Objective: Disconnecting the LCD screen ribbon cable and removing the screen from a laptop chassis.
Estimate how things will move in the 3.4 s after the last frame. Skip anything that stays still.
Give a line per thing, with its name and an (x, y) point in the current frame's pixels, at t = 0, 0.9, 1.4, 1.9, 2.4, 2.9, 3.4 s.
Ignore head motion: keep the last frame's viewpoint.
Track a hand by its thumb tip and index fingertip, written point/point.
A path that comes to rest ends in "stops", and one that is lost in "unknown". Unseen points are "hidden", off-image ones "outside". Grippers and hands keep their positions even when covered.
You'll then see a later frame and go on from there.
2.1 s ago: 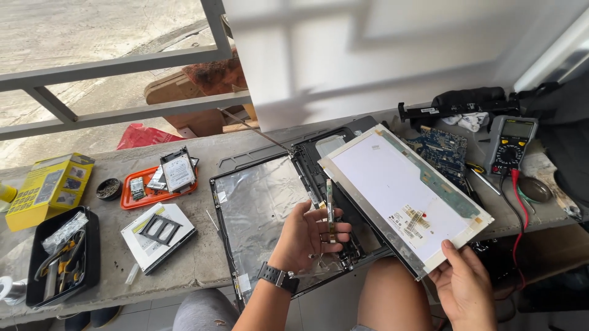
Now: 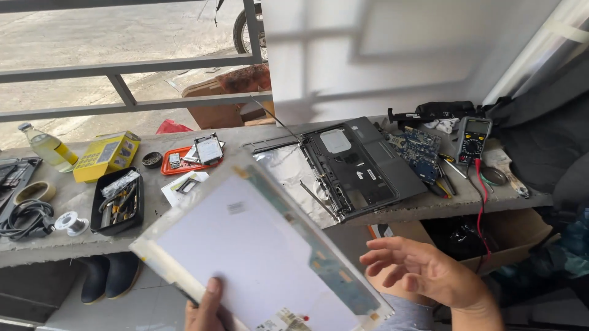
white-backed LCD panel: (262, 257) (339, 298) outside (450, 326) (440, 255) (418, 200) (468, 216)
left hand: (224, 284)/(217, 281) (303, 311)/(306, 306) (374, 328)/outside (435, 329)/(441, 326) (432, 253)/(443, 252) (412, 204)/(415, 198) (453, 224)/(450, 217)
right hand: (403, 276)/(368, 248) (416, 328)/(398, 305) outside outside (500, 282)/(489, 272) (504, 240)/(527, 234) (549, 303)/(541, 274)

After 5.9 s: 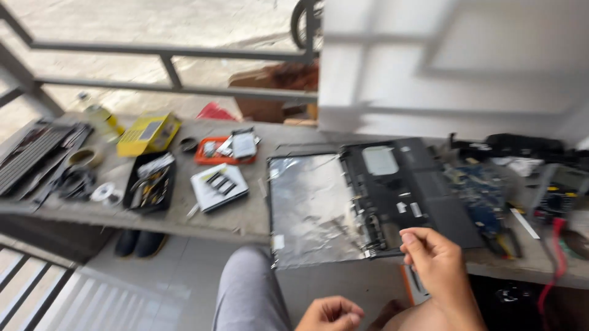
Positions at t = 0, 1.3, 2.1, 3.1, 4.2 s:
dark gray laptop base chassis with hinges: (405, 195) (405, 195) (400, 186) (409, 189) (413, 185)
foil-lined laptop lid: (315, 210) (315, 210) (315, 210) (304, 208) (276, 198)
left hand: (351, 314)/(354, 314) (330, 304)/(332, 305) (329, 307)/(332, 308) (284, 255)/(279, 276) (245, 235)/(237, 255)
right hand: (414, 236)/(407, 233) (370, 261)/(372, 248) (420, 243)/(417, 241) (427, 259)/(422, 256) (461, 252)/(451, 253)

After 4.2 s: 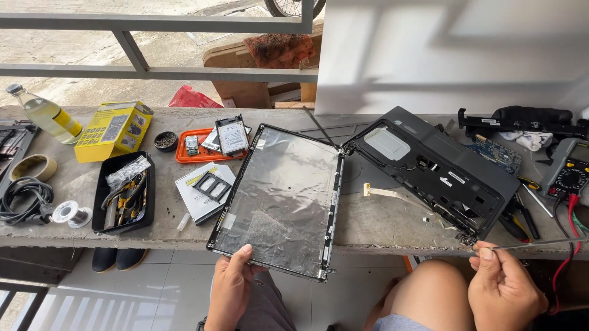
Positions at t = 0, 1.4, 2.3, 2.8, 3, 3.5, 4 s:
dark gray laptop base chassis with hinges: (431, 173) (425, 182) (430, 185) (430, 187) (430, 186) (422, 184) (424, 190)
left hand: (248, 246)/(242, 271) (311, 307)/(310, 310) (437, 263)/(443, 268) (433, 264)/(442, 270) (432, 265)/(442, 271) (433, 264)/(440, 269) (425, 272)/(426, 272)
right hand: (493, 246)/(480, 247) (455, 279)/(448, 272) (467, 288)/(460, 282) (462, 286)/(454, 280) (462, 286)/(454, 280) (523, 261)/(515, 251) (531, 220)/(526, 213)

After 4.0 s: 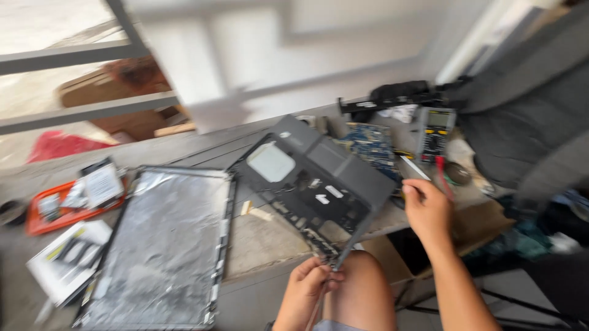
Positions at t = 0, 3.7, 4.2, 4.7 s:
dark gray laptop base chassis with hinges: (315, 187) hidden (290, 220) (284, 218)
small purple screwdriver: hidden hidden (344, 203) (328, 182)
right hand: (409, 189)/(405, 184) outside (382, 210)/(377, 206) (336, 197)/(330, 186)

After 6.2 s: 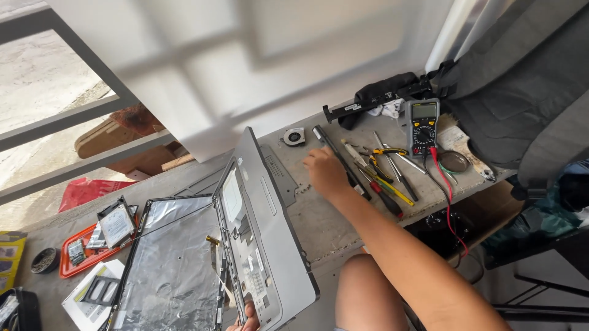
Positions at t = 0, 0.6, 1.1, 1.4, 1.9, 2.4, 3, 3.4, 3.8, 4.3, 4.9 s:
dark gray laptop base chassis with hinges: hidden hidden (286, 225) (289, 221) (292, 229) (288, 231) (296, 223) (296, 223) (276, 236) (257, 258) outside
foil-lined laptop lid: (170, 267) (170, 267) (170, 267) (170, 267) (170, 267) (170, 267) (170, 267) (170, 267) (172, 277) (182, 249) (191, 242)
right hand: (307, 165)/(305, 162) (298, 203)/(302, 178) (325, 186)/(319, 171) (411, 176)/(403, 168) (416, 195)/(409, 188) (351, 242)/(344, 234) (348, 236)/(342, 233) (314, 259)/(301, 254) (275, 330)/(259, 325) (268, 307)/(256, 286) outside/(221, 277)

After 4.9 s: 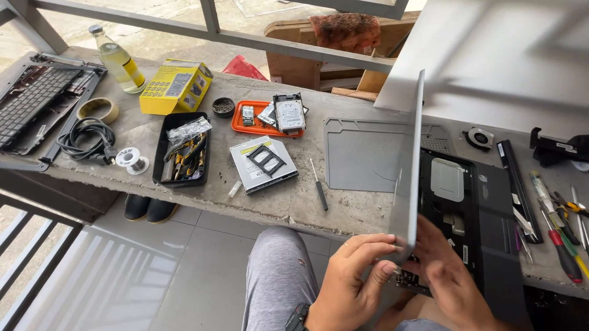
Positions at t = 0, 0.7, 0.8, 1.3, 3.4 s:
foil-lined laptop lid: (410, 170) (423, 176) (426, 174) (423, 176) hidden
small black-handled screwdriver: (318, 186) (315, 174) (317, 176) (325, 186) (318, 180)
left hand: (391, 262)/(395, 251) (332, 192)/(324, 183) (324, 193)/(325, 181) (374, 215)/(380, 212) (319, 171)/(311, 171)
right hand: (438, 264)/(411, 215) (420, 256)/(427, 257) (424, 255)/(428, 245) (419, 257)/(424, 261) unknown

